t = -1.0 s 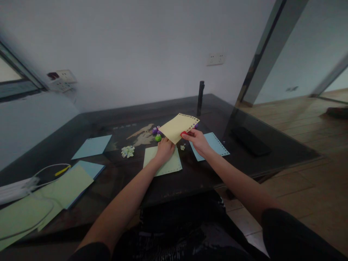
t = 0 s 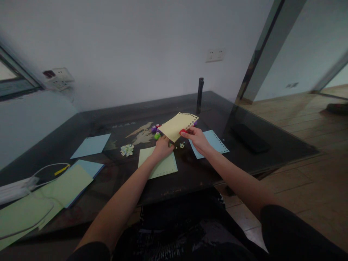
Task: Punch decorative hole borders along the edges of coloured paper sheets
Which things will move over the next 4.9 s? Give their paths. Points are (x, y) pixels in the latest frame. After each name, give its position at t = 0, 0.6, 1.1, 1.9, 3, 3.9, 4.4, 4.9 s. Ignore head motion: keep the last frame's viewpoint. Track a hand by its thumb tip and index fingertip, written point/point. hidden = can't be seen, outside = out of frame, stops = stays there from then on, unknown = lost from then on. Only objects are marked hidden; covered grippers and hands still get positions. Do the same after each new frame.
yellow punched paper sheet: (178, 125) (177, 125) (175, 127) (165, 119) (163, 122) (163, 123) (159, 123) (159, 122)
red craft punch: (183, 132) (183, 131) (182, 131) (180, 133) (182, 138) (183, 135) (189, 122) (204, 117)
left hand: (173, 145)/(174, 138) (177, 147)/(175, 146) (177, 134)/(179, 127) (172, 132)/(171, 129) (168, 130)/(169, 128) (168, 130)/(168, 129) (163, 128)/(162, 125) (164, 129)/(163, 125)
right hand: (181, 134)/(181, 130) (180, 134)/(180, 129) (181, 134)/(180, 130) (179, 135)/(178, 132) (181, 133)/(182, 138) (182, 132)/(182, 135) (187, 125)/(186, 119) (200, 119)/(201, 118)

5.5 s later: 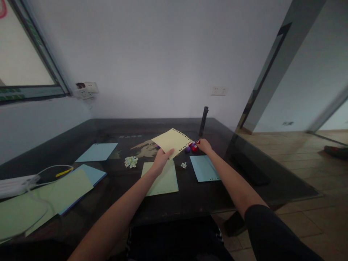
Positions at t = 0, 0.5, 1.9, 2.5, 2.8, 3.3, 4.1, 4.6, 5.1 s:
yellow punched paper sheet: (172, 141) (181, 145) (211, 167) (210, 168) (210, 168) (207, 167) stops
light green punched paper sheet: (160, 178) (160, 178) (160, 178) (160, 178) (160, 178) (160, 178) (160, 178) (161, 172) (162, 170)
left hand: (174, 150)/(173, 146) (180, 157)/(180, 151) (196, 169)/(196, 163) (196, 169)/(197, 165) (197, 169)/(197, 165) (173, 159)/(177, 155) (157, 172)/(156, 159) (159, 171)/(157, 158) (157, 159)/(154, 149)
right hand: (196, 144)/(198, 144) (198, 136)/(195, 141) (217, 162)/(216, 160) (217, 164)/(215, 162) (218, 164)/(216, 162) (211, 158)/(209, 159) (169, 166)/(167, 157) (171, 164)/(170, 158) (171, 161)/(171, 160)

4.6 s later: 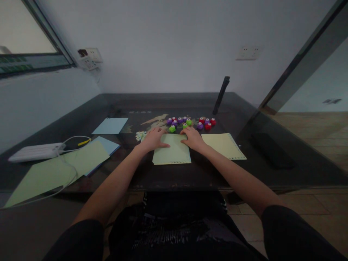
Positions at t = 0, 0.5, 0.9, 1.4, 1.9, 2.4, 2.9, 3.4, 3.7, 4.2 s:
light green punched paper sheet: (172, 148) (173, 145) (184, 122) (183, 113) (184, 115) (208, 97) (211, 106) (209, 107) (210, 106) (208, 109)
purple craft punch: (175, 123) (175, 123) (175, 123) (175, 123) (175, 123) (175, 123) (175, 123) (175, 120) (179, 124) (190, 133)
left hand: (169, 146)/(167, 134) (168, 135)/(164, 125) (168, 127)/(168, 130) (168, 126)/(167, 131) (170, 128)/(170, 132) (168, 131)/(170, 131) (171, 123)/(174, 121) (176, 124)/(175, 123) (181, 121)/(178, 120) (192, 133)/(193, 131)
right hand: (182, 141)/(181, 135) (182, 138)/(182, 136) (195, 120)/(196, 119) (189, 127)/(189, 126) (188, 129)/(188, 127) (204, 116)/(205, 116) (206, 124)/(207, 123) (204, 125)/(205, 124) stops

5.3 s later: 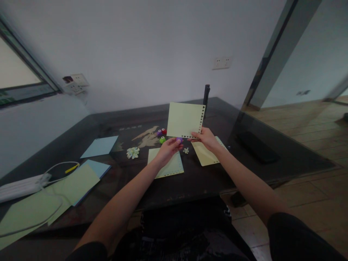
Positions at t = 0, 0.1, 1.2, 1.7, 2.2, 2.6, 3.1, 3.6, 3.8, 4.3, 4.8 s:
right hand: (190, 133)/(189, 131) (190, 133)/(189, 131) (186, 138)/(186, 134) stops

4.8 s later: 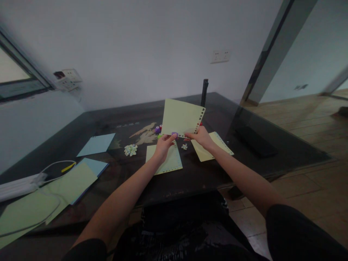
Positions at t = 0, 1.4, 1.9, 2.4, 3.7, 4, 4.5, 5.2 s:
light green punched paper sheet: (182, 117) (182, 117) (182, 117) (182, 117) (183, 117) (184, 118) (190, 113) (189, 115)
purple craft punch: (175, 135) (175, 134) (174, 134) (174, 134) (175, 135) (176, 135) (181, 140) (181, 146)
left hand: (177, 135)/(176, 137) (176, 135)/(176, 135) (176, 135)/(176, 135) (176, 134)/(176, 136) (177, 135)/(178, 136) (178, 135)/(178, 136) (184, 143)/(183, 137) (180, 152)/(187, 140)
right hand: (184, 135)/(183, 131) (184, 135)/(183, 131) (184, 135)/(184, 131) (184, 135)/(183, 131) (185, 131)/(185, 130) (185, 131)/(185, 130) (189, 128)/(189, 126) (189, 128)/(190, 126)

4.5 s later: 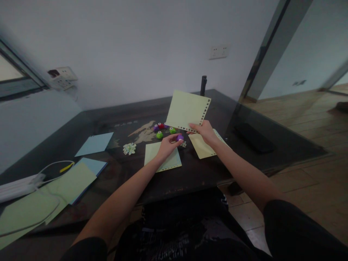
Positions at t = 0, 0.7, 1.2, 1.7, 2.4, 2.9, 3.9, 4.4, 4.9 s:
light green punched paper sheet: (188, 111) (187, 112) (182, 117) (181, 118) (206, 96) (218, 107) (217, 105) (213, 110) (197, 125)
purple craft punch: (180, 138) (180, 144) (179, 144) (179, 143) (178, 135) (186, 127) hidden hidden hidden
left hand: (183, 141)/(182, 135) (179, 150)/(186, 137) (179, 151)/(184, 136) (178, 150)/(183, 137) (179, 140)/(179, 133) (185, 127)/(186, 125) (195, 126)/(194, 127) (185, 121)/(187, 123) (184, 121)/(181, 126)
right hand: (188, 125)/(188, 124) (188, 125)/(188, 124) (188, 127)/(185, 127) (186, 128)/(183, 128) (204, 110)/(203, 111) (216, 118)/(215, 120) (217, 119)/(214, 122) (213, 122)/(212, 126) (204, 133)/(204, 133)

